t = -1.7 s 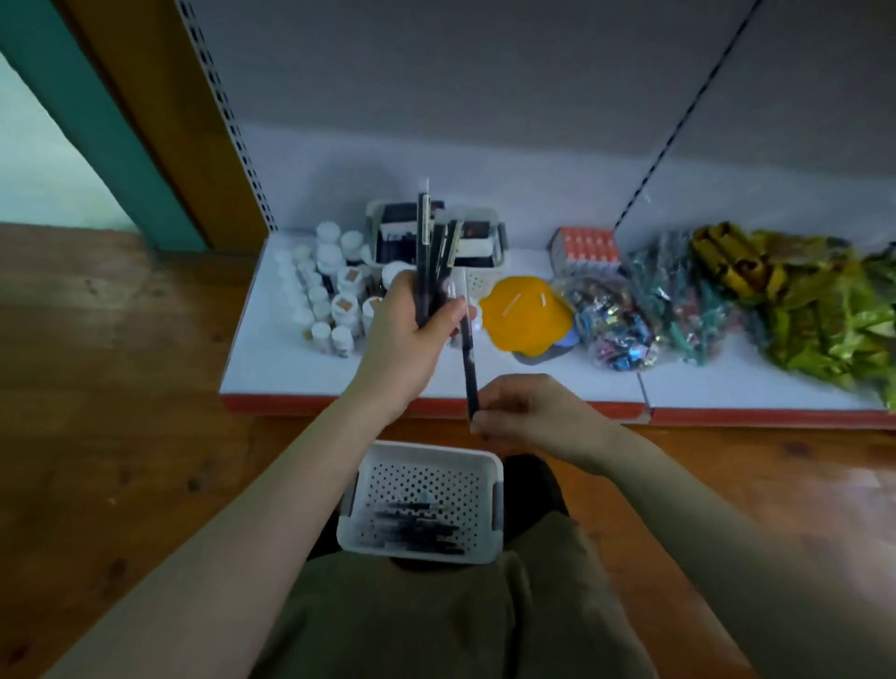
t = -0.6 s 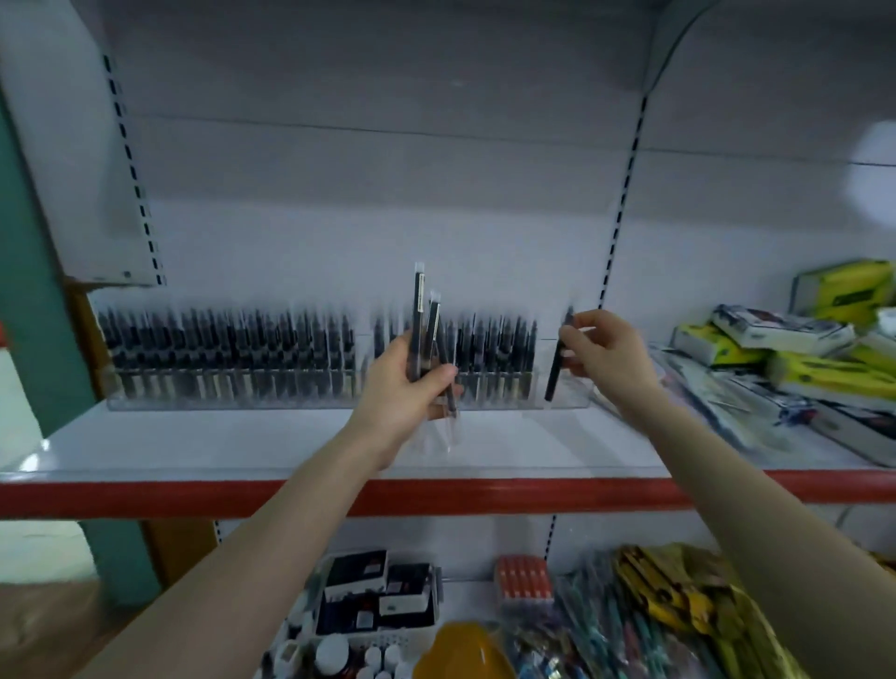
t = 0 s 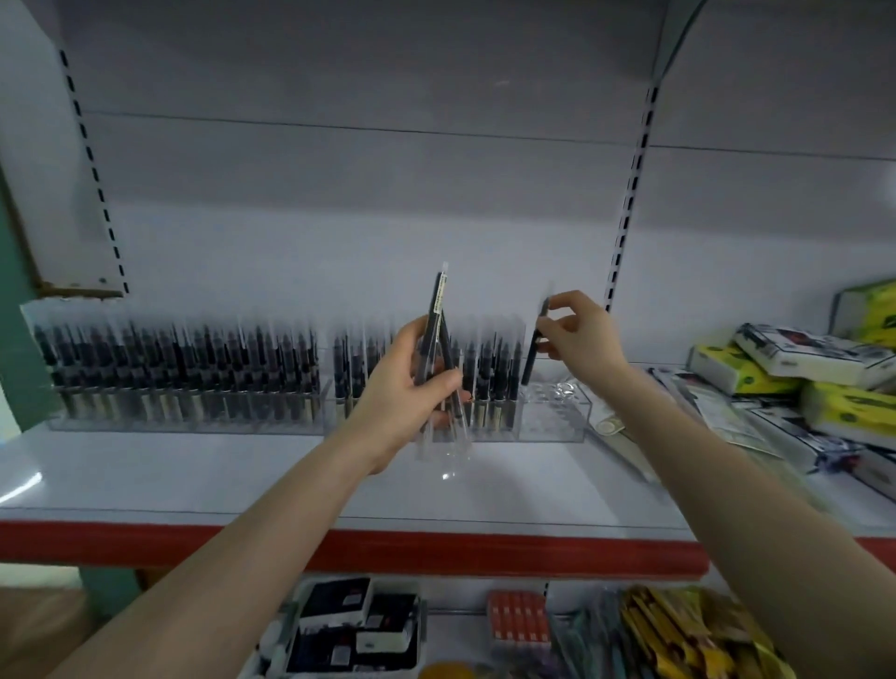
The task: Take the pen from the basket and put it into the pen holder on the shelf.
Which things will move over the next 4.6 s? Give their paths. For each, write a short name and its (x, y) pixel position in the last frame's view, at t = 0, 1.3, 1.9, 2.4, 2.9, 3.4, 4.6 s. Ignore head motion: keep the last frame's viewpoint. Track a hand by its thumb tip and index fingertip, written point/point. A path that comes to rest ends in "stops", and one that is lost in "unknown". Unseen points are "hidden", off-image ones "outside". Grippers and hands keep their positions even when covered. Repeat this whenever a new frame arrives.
black pen: hidden (510, 375) (570, 345) (541, 351) (529, 372) hidden hidden
black pen: hidden (451, 390) (441, 381) (429, 425) (448, 446) (462, 396) (536, 369)
black pen: (431, 329) (441, 374) (418, 366) (404, 366) (393, 372) (368, 379) (443, 413)
left hand: (458, 370)/(444, 316) (480, 421)/(480, 399) (440, 385)/(448, 376) (438, 390)/(433, 342) (427, 387)/(423, 365) (408, 379)/(392, 381) (450, 404)/(440, 367)
right hand: (541, 319)/(542, 308) (542, 340)/(548, 320) (569, 333)/(577, 313) (550, 329)/(551, 318) (533, 365)/(533, 360) (517, 390)/(515, 414) (544, 332)/(544, 327)

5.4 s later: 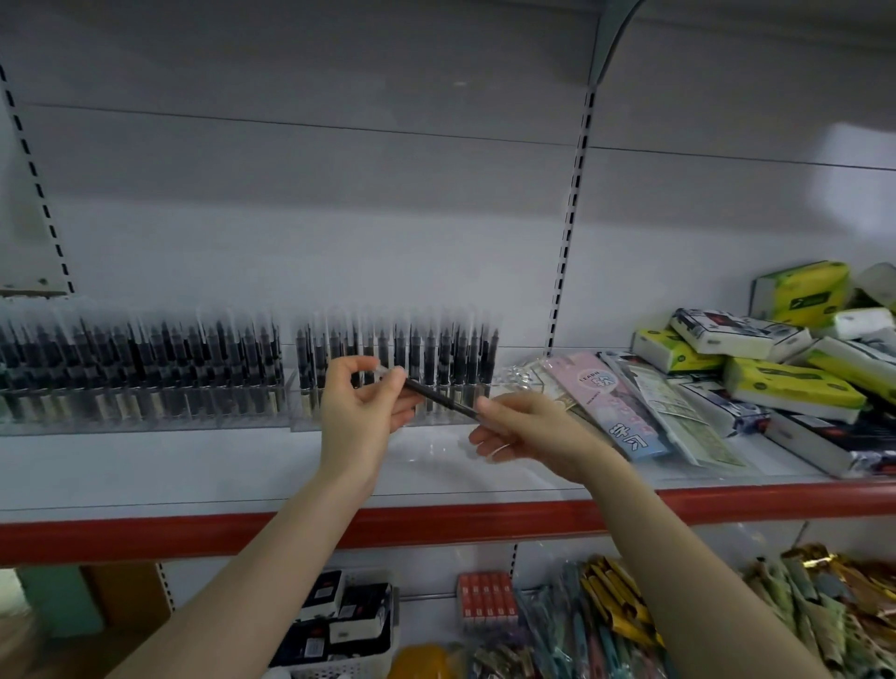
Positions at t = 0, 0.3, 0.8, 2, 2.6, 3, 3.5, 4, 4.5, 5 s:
black pen: (437, 398) (483, 392) (531, 334) (495, 360) hidden hidden hidden hidden hidden hidden
left hand: (398, 369)/(383, 362) (448, 408)/(433, 410) (517, 497)/(484, 466) (516, 497)/(485, 462) (513, 495)/(485, 460) (344, 578)/(353, 574) outside outside outside outside
right hand: (475, 403)/(474, 426) (519, 372)/(520, 378) (555, 299)/(553, 297) (505, 326)/(499, 327) (527, 338)/(529, 334) (431, 423)/(406, 450) outside outside outside outside

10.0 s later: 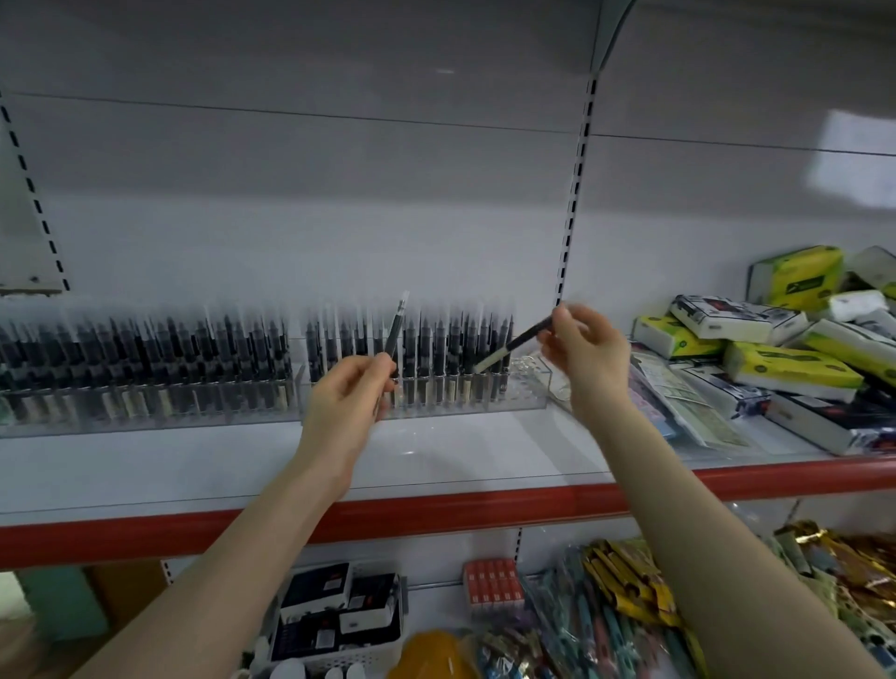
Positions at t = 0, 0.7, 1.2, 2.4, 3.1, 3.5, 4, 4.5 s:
black pen: (392, 343) (423, 384) (429, 377) (526, 321) (516, 345) hidden hidden hidden
left hand: (385, 354)/(399, 365) (431, 382)/(427, 366) (432, 368)/(376, 296) (514, 471)/(488, 457) (511, 471)/(488, 459) (510, 467)/(486, 447) outside outside
right hand: (559, 310)/(550, 312) (517, 317)/(515, 318) (487, 364)/(482, 367) (542, 281)/(538, 277) (524, 309)/(522, 308) (558, 327)/(544, 329) outside outside

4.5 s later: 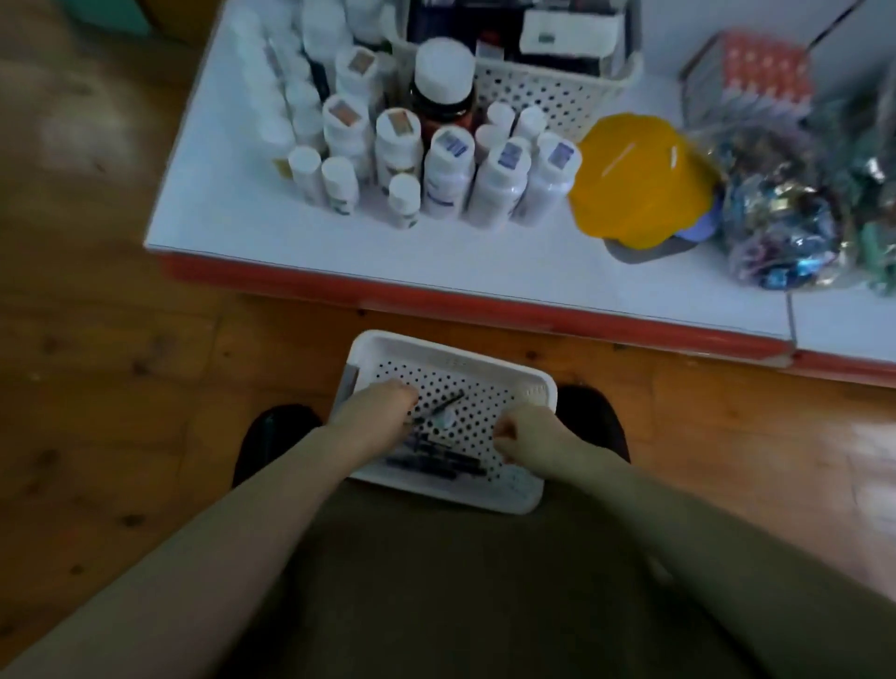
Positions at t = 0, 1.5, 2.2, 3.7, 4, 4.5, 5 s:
left hand: (416, 421)/(415, 405) (371, 367)/(367, 368) unknown
right hand: (502, 439)/(508, 459) (509, 417)/(519, 415) unknown

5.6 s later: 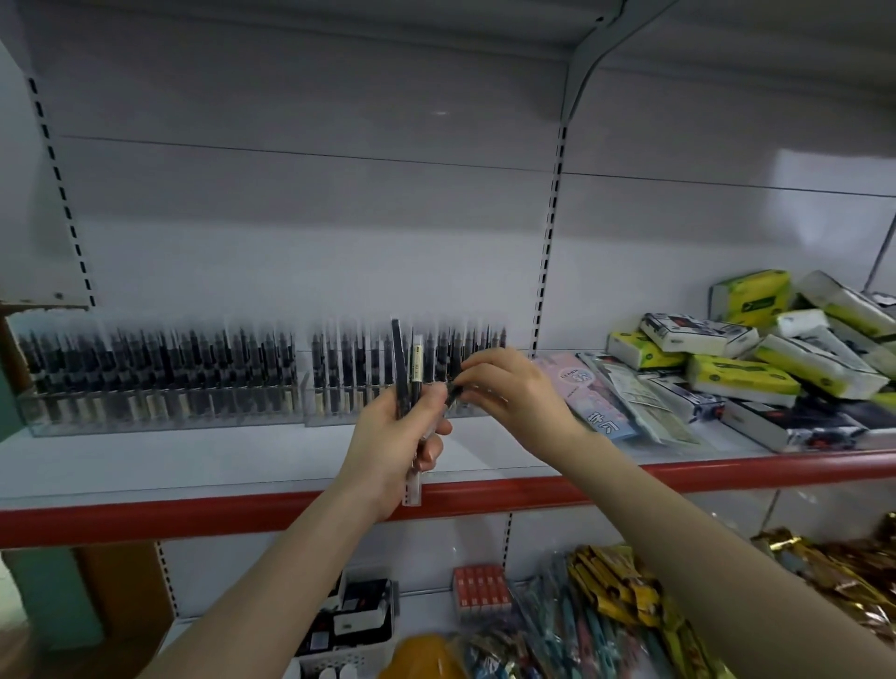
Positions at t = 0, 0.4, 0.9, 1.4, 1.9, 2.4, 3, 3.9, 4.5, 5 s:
black pen: (455, 392) (539, 343) (519, 332) (513, 343) (504, 362) hidden hidden hidden hidden hidden
black pen: (416, 409) (426, 382) (438, 417) (435, 430) (439, 428) (448, 391) (559, 336) (517, 338) (513, 349) hidden
black pen: (400, 374) (412, 366) (416, 357) (406, 366) (392, 368) (375, 360) (447, 363) (450, 387) (449, 389) (474, 406)
left hand: (439, 379)/(445, 396) (433, 382)/(441, 396) (439, 386)/(426, 345) (427, 387)/(411, 349) (414, 382)/(395, 363) (406, 371)/(379, 365) (433, 372)/(448, 376) (452, 396)/(449, 379) (452, 405)/(450, 382) (480, 391)/(487, 386)
right hand: (462, 385)/(459, 379) (539, 344)/(543, 332) (524, 326)/(523, 323) (516, 335)/(517, 336) (504, 359)/(508, 360) (494, 378)/(490, 395) (595, 315)/(596, 313) (524, 309)/(520, 305) (519, 321)/(522, 308) (494, 380)/(482, 370)

